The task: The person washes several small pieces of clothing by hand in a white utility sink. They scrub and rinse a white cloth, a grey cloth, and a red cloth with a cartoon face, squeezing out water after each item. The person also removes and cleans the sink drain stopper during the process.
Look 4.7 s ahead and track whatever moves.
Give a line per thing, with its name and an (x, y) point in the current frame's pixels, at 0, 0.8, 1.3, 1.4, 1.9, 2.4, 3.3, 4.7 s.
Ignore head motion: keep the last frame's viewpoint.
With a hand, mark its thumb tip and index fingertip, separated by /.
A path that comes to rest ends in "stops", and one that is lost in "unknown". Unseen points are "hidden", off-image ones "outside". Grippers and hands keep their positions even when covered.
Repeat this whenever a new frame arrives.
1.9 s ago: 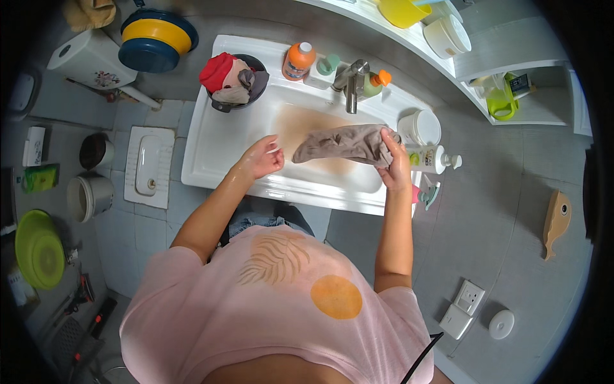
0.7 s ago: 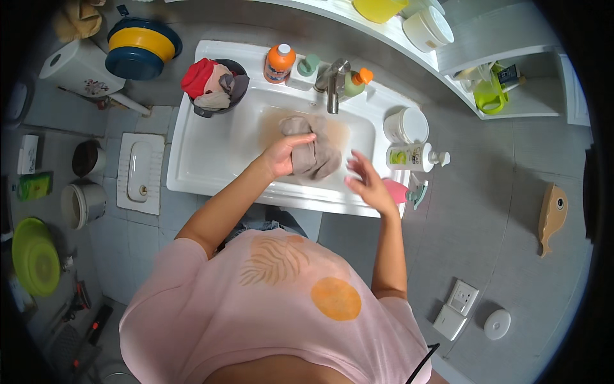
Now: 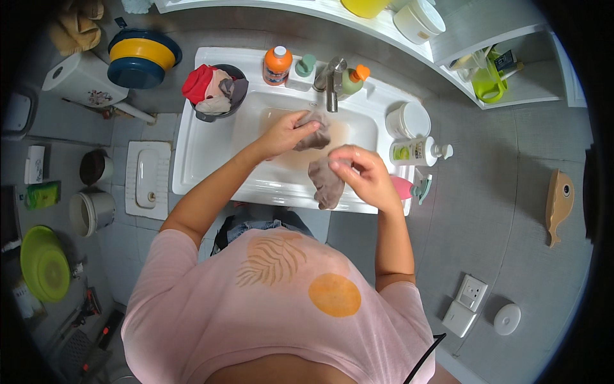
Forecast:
taupe sock: (318, 154) (315, 140) (306, 142) (307, 141) (313, 130) (315, 148) (309, 131) (302, 143)
left hand: (315, 123)/(323, 124) (321, 132)/(324, 141) (304, 123)/(311, 131) (303, 120)/(310, 128) (309, 127)/(315, 120) (311, 132)/(323, 120) (266, 99)/(279, 98) (293, 151)/(299, 135)
right hand: (335, 167)/(331, 160) (370, 102)/(364, 104) (361, 66)/(352, 73) (360, 67)/(351, 75) (368, 80)/(354, 86) (313, 140)/(312, 117) (335, 154)/(331, 155) (310, 138)/(314, 139)

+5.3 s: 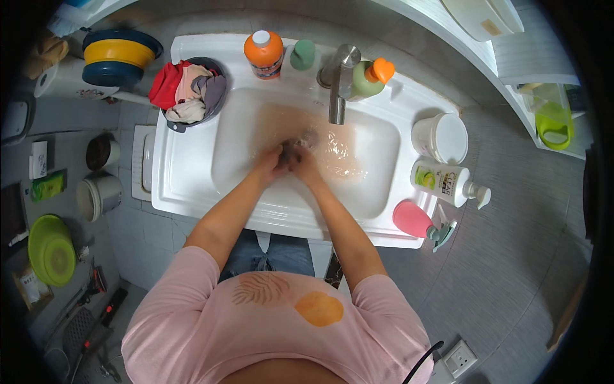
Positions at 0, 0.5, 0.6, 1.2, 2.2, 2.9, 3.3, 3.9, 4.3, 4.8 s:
taupe sock: (290, 153) (287, 155) (289, 158) (297, 151) (311, 153) (292, 147) (300, 147) (292, 147) (302, 145) (303, 147)
left hand: (280, 148)/(286, 149) (290, 141)/(296, 143) (291, 141)/(297, 143) (276, 148)/(279, 149) (277, 156)/(271, 153) (292, 137)/(294, 140) (277, 138)/(275, 143) (291, 137)/(299, 139) (289, 138)/(285, 142) (273, 154)/(268, 134)
right hand: (291, 156)/(293, 155) (283, 146)/(287, 148) (290, 139)/(294, 143) (317, 158)/(321, 149) (338, 163)/(335, 145) (272, 160)/(275, 155) (328, 148)/(337, 138) (275, 159)/(279, 154) (323, 144)/(329, 139) (317, 155)/(316, 149)

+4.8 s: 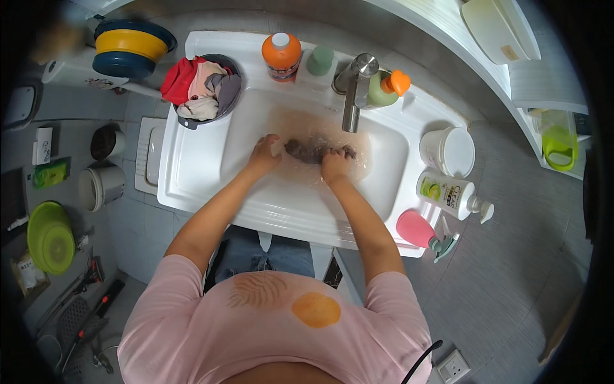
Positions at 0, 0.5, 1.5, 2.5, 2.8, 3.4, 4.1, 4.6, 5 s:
taupe sock: (313, 152) (318, 150) (315, 153) (255, 153) (187, 152) (194, 157) (189, 158) stops
left hand: (283, 156)/(279, 136) (309, 149)/(314, 131) (314, 130)/(347, 130) (259, 150)/(261, 146) (213, 170)/(210, 151) (210, 174)/(208, 159) stops
right hand: (327, 161)/(326, 154) (336, 157)/(330, 145) (324, 157)/(313, 163) (256, 164)/(259, 157) (316, 160)/(319, 150) (314, 156)/(317, 142) (336, 163)/(338, 156) (318, 142)/(321, 136) (336, 155)/(342, 145)

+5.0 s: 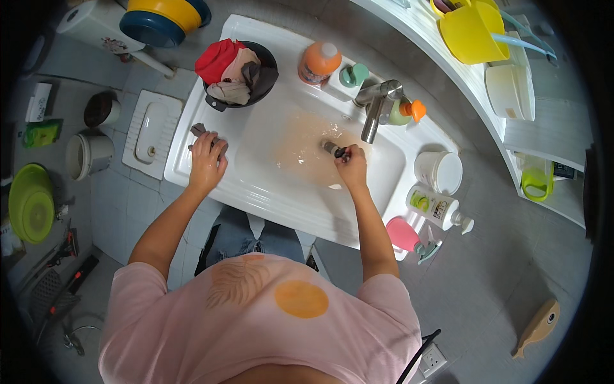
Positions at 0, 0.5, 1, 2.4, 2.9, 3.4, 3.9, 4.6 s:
metal drain stopper: (336, 151) (366, 165) (378, 174) (340, 181) (296, 174) (275, 178) (278, 184) (278, 182)
left hand: (221, 157)/(224, 143) (221, 156)/(224, 142) (220, 155)/(224, 142) (261, 171)/(268, 151) (294, 182)/(299, 163) (274, 187)/(276, 167) (277, 189)/(278, 179) (276, 187)/(279, 177)
right hand: (341, 158)/(347, 150) (367, 179)/(379, 164) (375, 183)/(386, 167) (344, 184)/(348, 169) (384, 138)/(374, 128) (359, 152)/(352, 154) (323, 120)/(318, 118) (294, 157)/(289, 164)

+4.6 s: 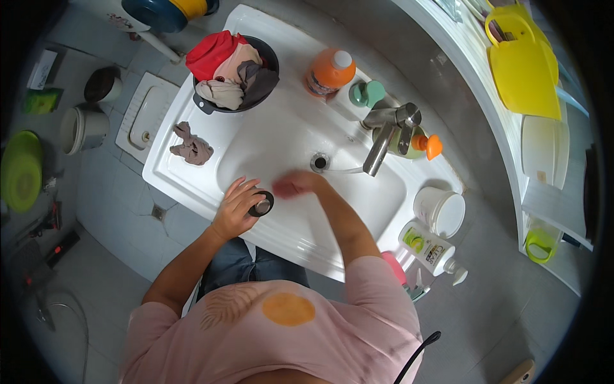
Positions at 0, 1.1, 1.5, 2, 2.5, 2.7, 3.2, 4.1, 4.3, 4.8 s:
metal drain stopper: (261, 203) (260, 203) (269, 198) (299, 167) (324, 165) (323, 163) (327, 166) (318, 162) stops
left hand: (259, 206)/(263, 197) (256, 207)/(260, 196) (265, 204)/(270, 187) (292, 176)/(299, 151) (318, 169)/(324, 152) (313, 169)/(318, 160) (323, 169)/(318, 174) (309, 176)/(305, 177) (255, 151)/(259, 146) (215, 93)/(224, 75)
right hand: (286, 171)/(280, 177) (268, 171)/(255, 161) (321, 192)/(322, 178) (325, 175)/(324, 160) (330, 167)/(331, 165) (330, 166)/(331, 164) (336, 168)/(336, 166) (319, 174)/(324, 175) (308, 170)/(311, 165) (260, 88)/(263, 69)

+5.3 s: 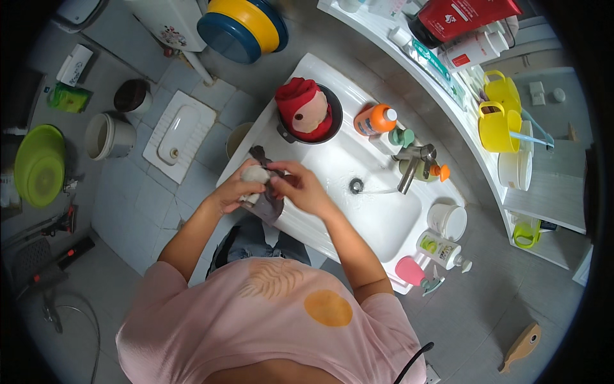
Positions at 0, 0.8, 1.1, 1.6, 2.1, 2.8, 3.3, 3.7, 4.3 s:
red cloth with cartoon face: (304, 108) (350, 102) (407, 185) (363, 205) stops
white cloth: (253, 180) (257, 193) (275, 164) (256, 193) (259, 187) (244, 176) stops
dark grey cloth: (270, 200) (233, 203) (256, 186) (230, 172) (227, 171) stops
dark grey plastic basin: (311, 115) (311, 115) (311, 115) (313, 112) (373, 195) (385, 193) (371, 223) (388, 243) (316, 108)
left hand: (258, 187)/(262, 172) (251, 202)/(263, 177) (267, 176)/(281, 156) (250, 204)/(272, 177) (264, 200)/(271, 176) (273, 199)/(280, 189) (271, 200)/(278, 192) stops
right hand: (280, 176)/(281, 157) (380, 108)/(393, 93) (440, 197)/(456, 177) (323, 136)/(333, 132) (367, 217)/(375, 206) (381, 217)/(391, 209) (389, 212)/(385, 216) (395, 215)/(397, 215) (319, 131)/(330, 129)

